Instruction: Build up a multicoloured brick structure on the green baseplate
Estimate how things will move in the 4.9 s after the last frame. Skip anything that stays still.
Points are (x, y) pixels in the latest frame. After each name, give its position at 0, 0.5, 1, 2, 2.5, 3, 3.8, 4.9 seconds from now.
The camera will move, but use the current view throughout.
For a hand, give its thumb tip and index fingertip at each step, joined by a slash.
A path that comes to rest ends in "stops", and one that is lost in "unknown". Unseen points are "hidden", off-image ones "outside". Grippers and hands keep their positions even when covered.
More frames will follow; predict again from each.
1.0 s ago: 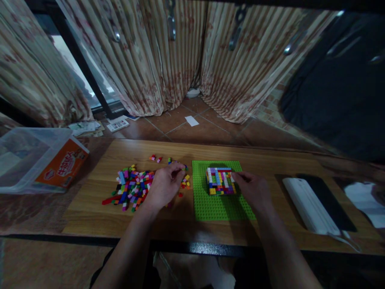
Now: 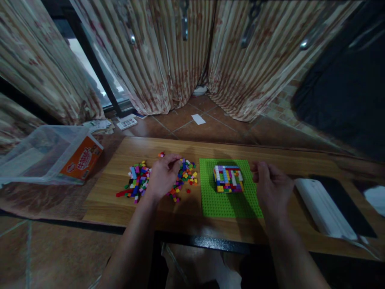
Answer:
small yellow brick: hidden hidden hidden (195, 172) (206, 177) (238, 175) (239, 173) (238, 172)
left hand: (182, 162)/(184, 161) (176, 166)/(181, 164) (179, 178)/(188, 177) (196, 174)/(195, 177) (202, 177)/(201, 181) (199, 173)/(197, 176) (198, 172)/(196, 176) (202, 177)/(203, 175)
right hand: (262, 164)/(252, 168) (197, 186)/(191, 184) (190, 181)/(187, 175) (197, 174)/(196, 172) (211, 178)/(206, 176) (242, 176)/(239, 176) (241, 175)/(239, 173) (240, 169)/(241, 173)

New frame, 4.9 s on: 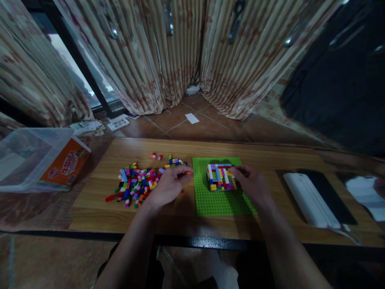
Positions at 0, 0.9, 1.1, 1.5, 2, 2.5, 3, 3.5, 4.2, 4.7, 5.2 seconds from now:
small lime green brick: hidden hidden hidden hidden hidden (190, 169) (213, 171) (229, 174) (229, 178) (232, 175) hidden
left hand: (194, 177)/(195, 175) (176, 178)/(184, 178) (173, 180)/(181, 181) (177, 173)/(181, 171) (179, 168)/(182, 168) (186, 173)/(191, 171) (194, 176)/(199, 176) (194, 174)/(198, 176) (194, 174)/(197, 176) (194, 174)/(197, 177) (188, 169)/(191, 171)
right hand: (232, 168)/(233, 171) (192, 184)/(184, 181) (192, 181)/(184, 175) (189, 184)/(183, 175) (191, 184)/(183, 173) (195, 175)/(192, 170) (216, 174)/(212, 170) (232, 178)/(230, 175) (231, 177)/(230, 174) (229, 178)/(231, 173) (246, 167)/(248, 166)

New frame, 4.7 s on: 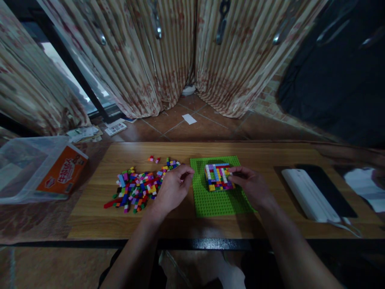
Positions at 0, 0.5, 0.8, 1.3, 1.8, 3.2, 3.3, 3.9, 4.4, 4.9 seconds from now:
left hand: (192, 176)/(195, 178) (185, 171)/(188, 173) (161, 157)/(164, 160) (143, 154)/(150, 158) (145, 154)/(151, 158) (171, 160)/(173, 165) stops
right hand: (227, 177)/(228, 172) (243, 165)/(245, 165) (234, 169)/(234, 171) (182, 197)/(177, 195) (168, 196)/(166, 200) (224, 177)/(225, 179) (223, 178)/(223, 178) (227, 177)/(227, 175) (225, 176)/(226, 178) (224, 175)/(226, 178)

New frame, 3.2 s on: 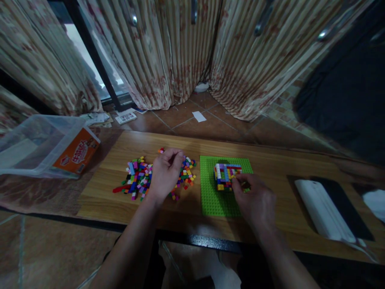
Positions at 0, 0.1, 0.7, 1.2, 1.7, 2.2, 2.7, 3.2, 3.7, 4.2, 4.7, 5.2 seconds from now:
small red brick: (186, 186) (186, 186) (186, 186) (186, 186) (186, 186) (186, 186) (185, 187) (192, 187) (234, 175) (230, 177) (233, 174) (232, 175)
left hand: (185, 154)/(186, 159) (184, 154)/(185, 159) (184, 155)/(185, 159) (183, 155)/(185, 158) (183, 155)/(185, 158) (177, 152)/(179, 156) (176, 153)/(179, 157) (179, 154)/(182, 157) stops
right hand: (235, 178)/(236, 180) (235, 179)/(234, 179) (239, 178)/(238, 176) (236, 177)/(237, 180) (235, 176)/(236, 179) (204, 193)/(200, 194) (187, 190)/(183, 188) (196, 190)/(191, 192) (238, 180)/(233, 175) (233, 182)/(228, 172) (236, 179)/(233, 172) (233, 176)/(235, 179)

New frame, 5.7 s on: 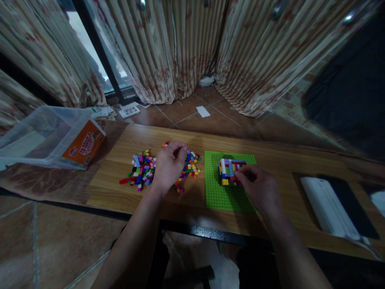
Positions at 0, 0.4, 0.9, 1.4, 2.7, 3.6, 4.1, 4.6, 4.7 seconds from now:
small orange brick: hidden hidden hidden hidden (219, 168) (228, 165) stops
left hand: (186, 148)/(188, 152) (182, 147)/(185, 151) (153, 135)/(156, 139) (153, 135)/(156, 141) (219, 169)/(217, 165) (219, 178)/(222, 176) stops
right hand: (236, 171)/(238, 174) (233, 173)/(233, 174) (181, 188)/(178, 180) (171, 185)/(171, 183) (222, 171)/(220, 161) (230, 169)/(225, 160) (230, 168)/(225, 165) (230, 168)/(228, 165) (230, 168)/(228, 165)

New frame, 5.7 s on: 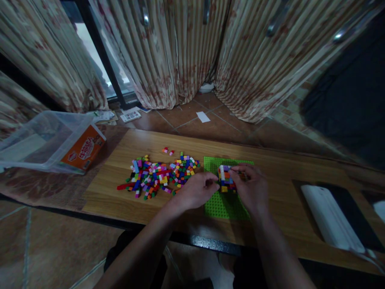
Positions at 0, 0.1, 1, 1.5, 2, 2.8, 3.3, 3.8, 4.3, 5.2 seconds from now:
small yellow-green brick: hidden hidden hidden hidden hidden (217, 166) (222, 168) (219, 172) (220, 174) hidden
left hand: (218, 186)/(220, 187) (218, 186)/(221, 186) (206, 172)/(208, 171) (177, 163)/(183, 161) (179, 164)/(184, 161) (218, 170)/(216, 168) (223, 174)/(223, 169) (219, 179)/(222, 170) (221, 180)/(225, 170) (218, 184)/(227, 171)
right hand: (232, 171)/(232, 171) (230, 171)/(231, 173) (238, 169)/(236, 173) (246, 168)/(243, 169) (242, 168)/(241, 171) (231, 171)/(227, 169) (235, 170)/(230, 168) (230, 170)/(223, 170) (229, 171)/(222, 171) (239, 176)/(225, 173)

